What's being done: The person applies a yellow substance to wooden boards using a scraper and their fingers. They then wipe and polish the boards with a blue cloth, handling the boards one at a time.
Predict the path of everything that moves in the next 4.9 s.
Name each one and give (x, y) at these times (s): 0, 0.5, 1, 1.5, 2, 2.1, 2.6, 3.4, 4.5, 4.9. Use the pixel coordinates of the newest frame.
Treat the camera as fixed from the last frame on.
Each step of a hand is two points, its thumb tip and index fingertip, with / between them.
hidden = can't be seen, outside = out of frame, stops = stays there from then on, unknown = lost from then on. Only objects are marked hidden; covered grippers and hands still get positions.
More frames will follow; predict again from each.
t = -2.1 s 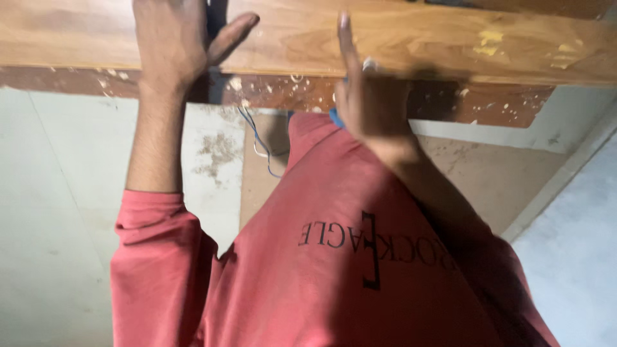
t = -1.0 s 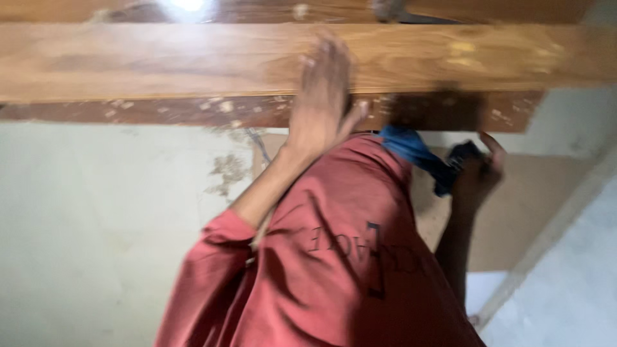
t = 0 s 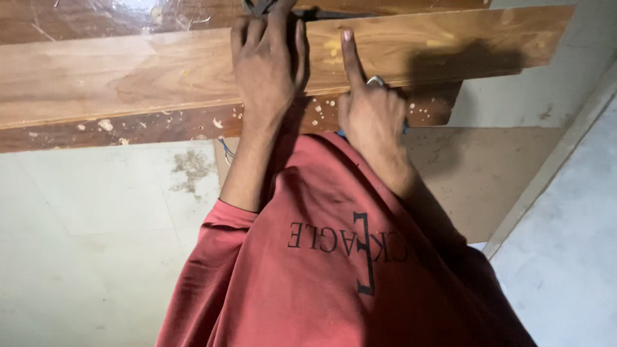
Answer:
blue cloth: (342, 134) (332, 140) (368, 122) (350, 114) (349, 113) (351, 113) (340, 117) (336, 116) (364, 102) (360, 98)
left hand: (299, 21)/outside (301, 24)/(286, 1) (300, 23)/outside (299, 27)/(290, 10) (300, 24)/(289, 7) (300, 23)/(287, 9) (304, 24)/outside (300, 27)/(289, 2) (296, 29)/(289, 14) (299, 28)/(289, 17)
right hand: (356, 106)/(358, 48) (355, 97)/(348, 40) (377, 93)/(391, 68) (357, 66)/(355, 53) (350, 55)/(350, 55) (353, 52)/(354, 48) (350, 70)/(357, 62) (342, 76)/(344, 58) (347, 47)/(340, 40) (342, 47)/(325, 43)

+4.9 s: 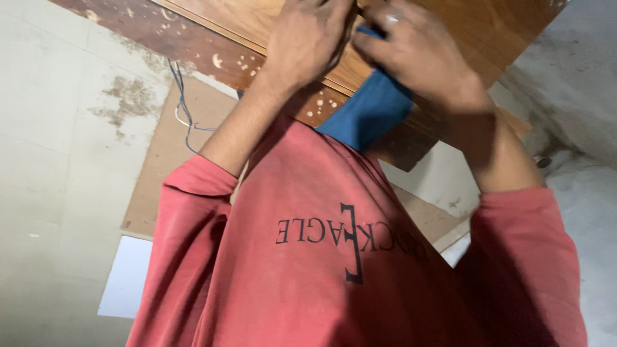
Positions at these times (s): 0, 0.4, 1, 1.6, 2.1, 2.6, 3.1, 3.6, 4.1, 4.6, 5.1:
blue cloth: (369, 110) (374, 112) (390, 147) (384, 136) (408, 150) (402, 145) (380, 144) (394, 141) (380, 142) (380, 142) (395, 141)
long light wooden board: (323, 43) (323, 43) (388, 61) (409, 68) (417, 67) (394, 62) (384, 66) (383, 57) (387, 58) (390, 60) (406, 77)
left hand: (347, 18)/(344, 3) (344, 15)/outside (331, 12)/outside (337, 13)/outside (345, 14)/outside (326, 11)/outside (323, 19)/outside (336, 13)/(345, 1) (339, 12)/outside (338, 11)/outside (347, 10)/outside
right hand: (378, 57)/(367, 44) (387, 62)/(374, 52) (442, 152)/(448, 143) (429, 125)/(433, 118) (463, 134)/(470, 133) (453, 111)/(454, 104) (448, 125)/(451, 119) (451, 101)/(444, 103) (421, 110)/(418, 109) (431, 111)/(443, 98) (436, 101)/(447, 92)

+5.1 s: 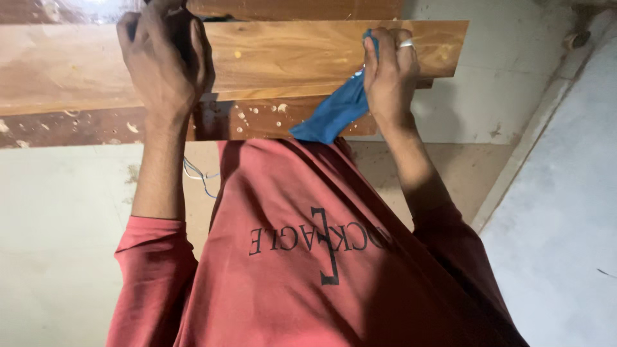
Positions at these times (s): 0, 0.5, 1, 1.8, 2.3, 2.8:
blue cloth: (335, 111) (328, 118) (365, 110) (378, 110) (362, 110) (370, 107)
long light wooden board: (236, 60) (242, 60) (259, 59) (258, 61) (246, 66) (242, 60)
left hand: (189, 25)/outside (183, 28)/(175, 8) (173, 36)/(177, 25) (171, 38)/(178, 32) (176, 30)/(168, 25) (176, 25)/(173, 21)
right hand: (352, 51)/(356, 38) (366, 53)/(367, 39) (426, 59)/(429, 54) (446, 63)/(446, 53) (442, 60)/(441, 50) (430, 68)/(430, 62)

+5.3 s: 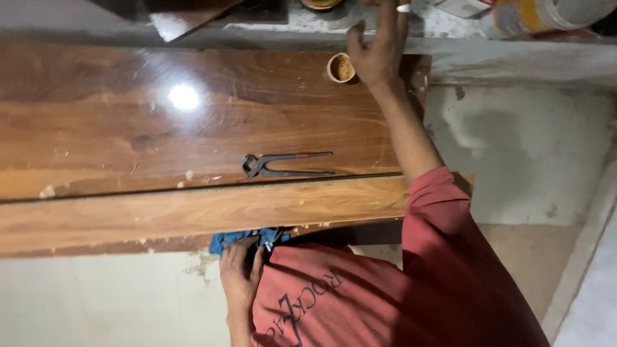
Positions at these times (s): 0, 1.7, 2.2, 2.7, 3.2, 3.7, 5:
blue cloth: (249, 238) (256, 236) (258, 235) (267, 232) (267, 243) (272, 241) (265, 239)
flat metal scraper blade: hidden hidden outside (246, 177) (160, 211) (156, 212) (165, 230)
left hand: (260, 249)/(254, 239) (265, 235)/(254, 230) (266, 235)/(256, 230) (265, 235)/(256, 227) (270, 241)/(263, 232) (271, 243)/(266, 228) (263, 248)/(260, 230)

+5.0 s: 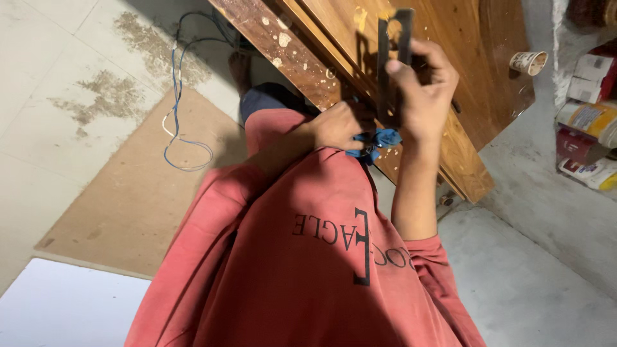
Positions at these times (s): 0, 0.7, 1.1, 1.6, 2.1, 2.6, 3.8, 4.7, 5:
blue cloth: (376, 141) (378, 135) (382, 134) (398, 136) (372, 148) (378, 132) (379, 133) (363, 133) (338, 82)
flat metal scraper blade: (394, 66) (365, 18) (388, 55) (357, 58) (361, 36) (374, 29) (381, 34) (397, 83) (407, 109)
left hand: (366, 147)/(374, 129) (369, 143)/(366, 129) (370, 142)/(373, 126) (360, 146)/(368, 131) (368, 140)/(375, 125) (366, 141)/(367, 125) (367, 141)/(370, 125) (359, 145)/(371, 131) (328, 91)/(326, 69)
right hand: (393, 64)/(402, 44) (402, 44)/(387, 22) (409, 80)/(396, 60) (361, 95)/(362, 57) (389, 70)/(372, 34) (402, 61)/(386, 29) (399, 65)/(385, 42) (418, 108)/(406, 86) (398, 124)/(403, 92)

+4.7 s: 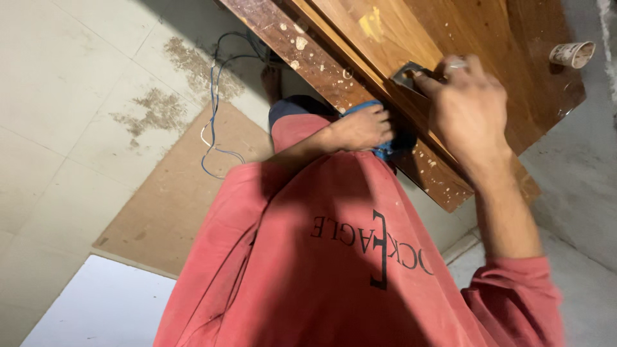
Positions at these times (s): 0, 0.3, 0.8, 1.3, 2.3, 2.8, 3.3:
blue cloth: (386, 135) (353, 80) (341, 35) (359, 43) (378, 127) (367, 93) (426, 112)
flat metal scraper blade: (415, 78) (425, 103) (383, 158) (461, 76) (470, 88) (489, 135) (520, 133)
left hand: (382, 147)/(394, 133) (343, 89)/(341, 68) (329, 8)/(326, 28) (350, 60)/(370, 37) (373, 121)/(384, 107) (360, 110)/(367, 99) (413, 121)/(430, 119)
right hand: (438, 102)/(424, 80) (415, 118)/(419, 86) (397, 153)/(389, 143) (444, 83)/(476, 66) (452, 91)/(482, 77) (494, 140)/(504, 122) (511, 131)/(530, 123)

